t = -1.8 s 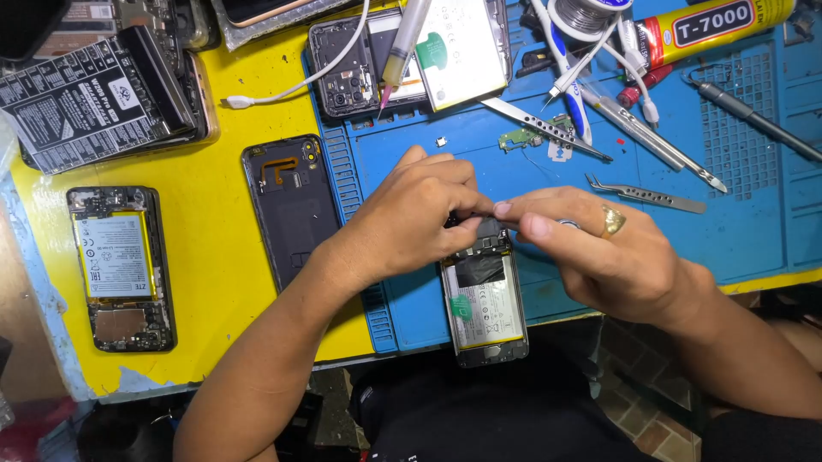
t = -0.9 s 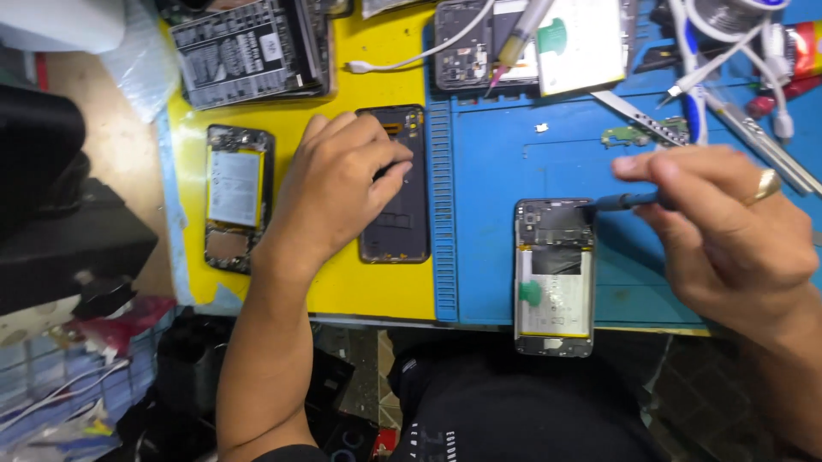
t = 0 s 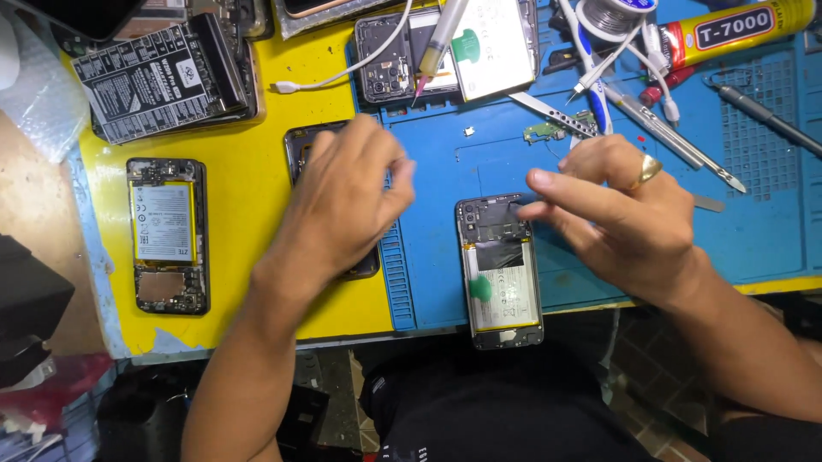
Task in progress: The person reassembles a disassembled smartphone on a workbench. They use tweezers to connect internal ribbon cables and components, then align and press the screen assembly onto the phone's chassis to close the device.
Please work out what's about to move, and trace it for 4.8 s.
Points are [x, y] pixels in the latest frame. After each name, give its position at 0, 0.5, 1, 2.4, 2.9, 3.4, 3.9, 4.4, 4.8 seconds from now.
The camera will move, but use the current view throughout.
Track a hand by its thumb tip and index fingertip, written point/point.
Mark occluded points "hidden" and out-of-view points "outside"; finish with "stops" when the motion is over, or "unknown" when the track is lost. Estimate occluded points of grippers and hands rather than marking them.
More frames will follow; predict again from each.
left hand: [411, 169]/[397, 180] [484, 202]/[487, 200] [484, 202]/[492, 199] [481, 208]/[483, 203] [472, 207]/[488, 205] [478, 208]/[467, 205] [487, 209]/[475, 202] [489, 210]/[488, 195] [491, 208]/[492, 195]
right hand: [520, 197]/[537, 178] [527, 195]/[541, 172] [547, 197]/[561, 173] [561, 209]/[534, 193] [535, 218]/[505, 202] [539, 211]/[496, 187] [523, 197]/[475, 186] [512, 201]/[469, 193] [500, 202]/[471, 187]

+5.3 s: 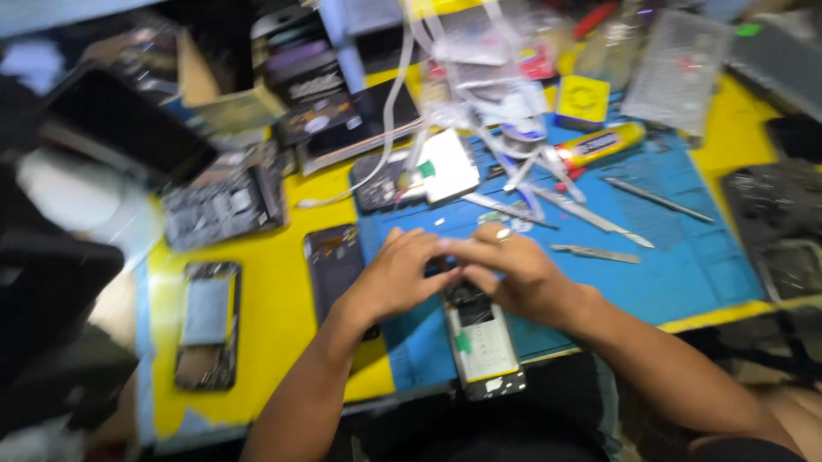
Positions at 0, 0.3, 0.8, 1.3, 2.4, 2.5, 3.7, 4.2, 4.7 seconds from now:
open phone chassis with green-tabbed battery: [480, 334] [478, 327] [478, 327] [478, 327] [500, 378] [486, 350] [506, 313] [478, 320] [477, 319]
dark phone back cover with orange ribbon cable: [338, 276] [338, 276] [338, 283] [338, 288] [338, 288] [338, 288] [338, 288] [338, 288] [347, 298]
precision screwdriver: hidden [528, 204] [552, 265] [577, 325] [585, 343] [614, 325] [575, 389] [545, 385] [585, 349]
left hand: [456, 277]/[459, 256] [335, 230]/[336, 225] [323, 293]/[318, 278] [352, 322]/[343, 315] [489, 385]/[495, 378] [482, 366]/[494, 354] [410, 330]/[415, 347] [330, 312]/[359, 290] [359, 266]/[368, 262]
right hand: [469, 268]/[443, 246] [527, 198]/[566, 144] [523, 197]/[527, 155] [553, 335]/[542, 306] [558, 367]/[555, 384] [569, 339]/[559, 306] [544, 336]/[538, 331] [535, 349]/[505, 342] [549, 321]/[546, 302]

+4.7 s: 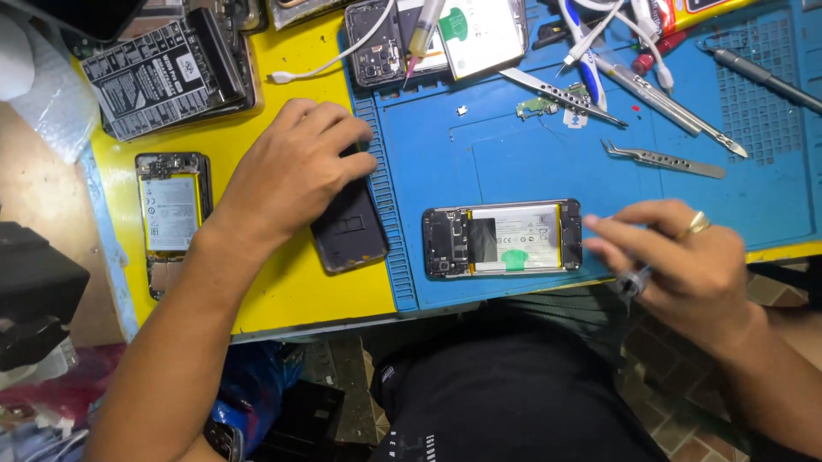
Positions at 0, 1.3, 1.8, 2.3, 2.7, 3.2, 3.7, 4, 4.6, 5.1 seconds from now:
dark phone back cover with orange ribbon cable: [340, 205] [496, 157] [490, 158] [494, 158] [492, 161] [490, 159] [493, 157] [490, 156] stops
precision screwdriver: [632, 282] [576, 127] [526, 161] [686, 53] [692, 72] stops
thin metal pry tool with flat blade: [686, 113] [686, 113] [686, 113] [686, 113] [686, 113] [686, 113] [686, 113] [671, 99] [591, 114] [493, 139]
left hand: [353, 166]/[365, 162] [444, 186]/[444, 171] [448, 183]/[448, 181] [443, 186]/[445, 181] [449, 188]/[448, 182] [448, 185]/[449, 178] [449, 186]/[447, 175] [447, 180]/[447, 171] [444, 176]/[440, 166] [449, 190]/[445, 176]
right hand: [591, 245]/[592, 222] [569, 122]/[551, 105] [538, 170]/[523, 145] [662, 98]/[670, 84] [675, 102]/[682, 92] [690, 123]/[688, 110] [680, 121]/[687, 103] [682, 128]/[691, 116] [583, 160]/[608, 136] [519, 188]/[538, 173]

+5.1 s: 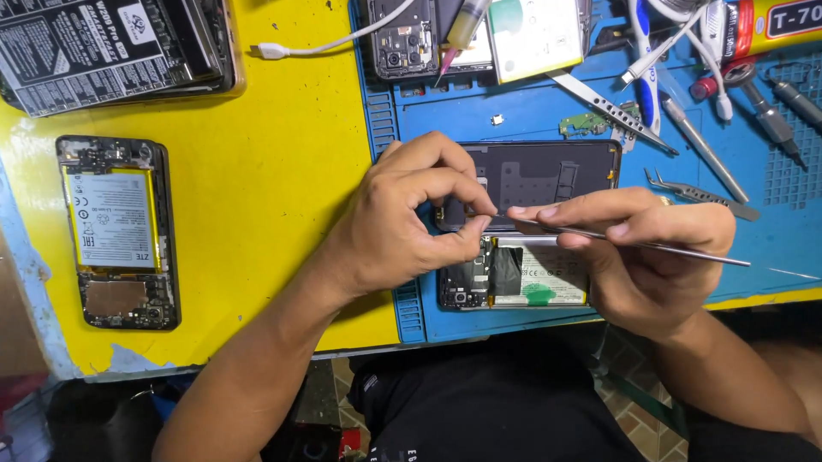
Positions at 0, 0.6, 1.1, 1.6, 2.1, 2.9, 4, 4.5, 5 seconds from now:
dark phone back cover with orange ribbon cable: [530, 185] [529, 186] [530, 184] [530, 185] [529, 185] [530, 185] [540, 187] [543, 188] [552, 183]
thin metal pry tool with flat blade: [649, 245] [643, 240] [646, 241] [649, 241] [650, 252] [642, 265] [713, 216] [736, 212] [749, 246]
tiny metal connector bracket: hidden hidden hidden hidden hidden hidden [552, 198] [534, 199] [534, 199]
left hand: [485, 225]/[486, 212] [480, 227]/[486, 216] [480, 226]/[485, 219] [481, 226]/[485, 219] [482, 224]/[487, 219] [481, 220]/[482, 218] [474, 209]/[474, 207] [478, 223]/[471, 219] [488, 243]/[483, 247]
right hand: [584, 244]/[618, 235] [579, 238]/[606, 227] [568, 243]/[598, 234] [569, 243]/[599, 234] [576, 246]/[602, 246] [568, 255]/[580, 264] [616, 219]/[645, 198] [650, 214]/[652, 191] [663, 235]/[665, 217]

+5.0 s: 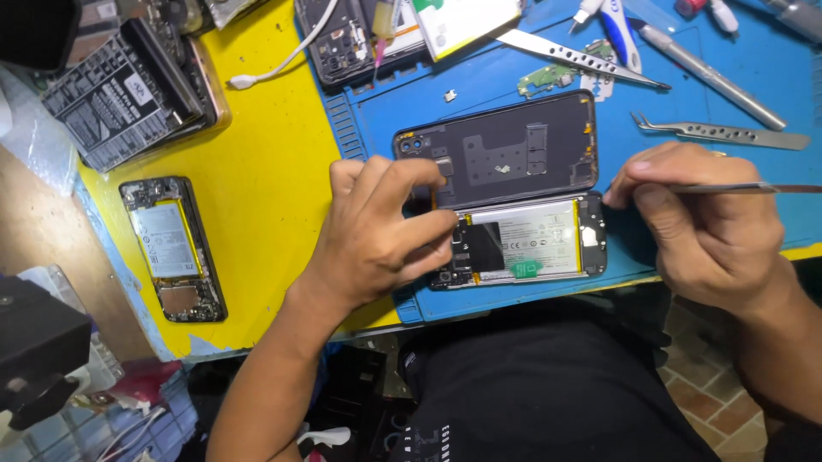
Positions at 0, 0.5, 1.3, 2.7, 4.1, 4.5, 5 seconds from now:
thin metal pry tool with flat blade: [719, 189] [700, 197] [699, 189] [733, 76] [750, 73] stops
left hand: [451, 220]/[443, 225] [457, 217]/[450, 227] [440, 220]/[435, 247] [490, 146]/[479, 186] [394, 184]/[400, 173] [349, 158]/[356, 163] [346, 157]/[352, 165]
right hand: [649, 187]/[644, 166] [637, 194]/[632, 172] [637, 190]/[630, 165] [735, 85]/[759, 43] [467, 232]/[461, 214] [466, 230]/[458, 216] [459, 229]/[456, 219]

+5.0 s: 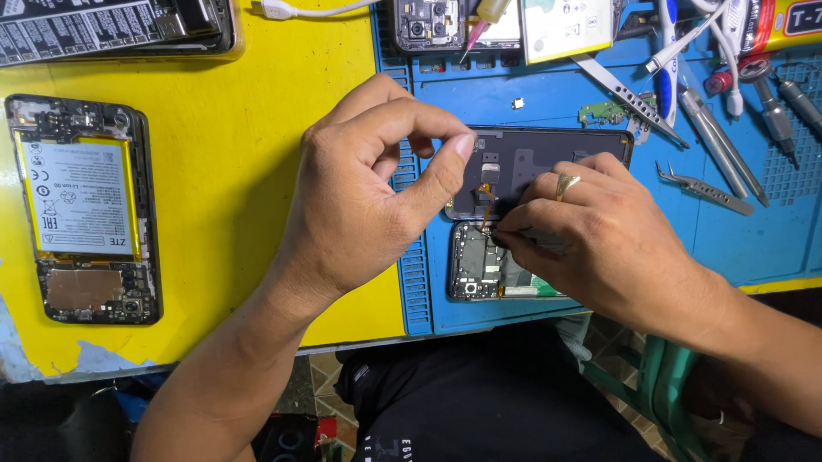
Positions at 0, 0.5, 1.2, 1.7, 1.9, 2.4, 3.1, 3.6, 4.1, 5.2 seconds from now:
dark phone back cover with orange ribbon cable: [537, 173] [537, 173] [537, 173] [537, 173] [537, 173] [535, 177] [548, 211] [536, 233] [536, 222] [547, 174]
left hand: [463, 141]/[465, 152] [468, 144]/[470, 155] [495, 173]/[495, 170] [591, 272]/[595, 230] [601, 268]/[613, 237] [499, 135]/[511, 124] [516, 148]/[536, 144] [515, 107]/[504, 100] [519, 120]/[489, 136] [491, 152]/[486, 131]
right hand: [502, 240]/[505, 230] [515, 250]/[505, 226] [522, 245]/[521, 231] [595, 384]/[516, 280] [616, 392]/[531, 326] [596, 170]/[613, 120] [611, 215]/[607, 177] [597, 250]/[602, 220] [605, 233]/[601, 200] [631, 162]/[633, 129]

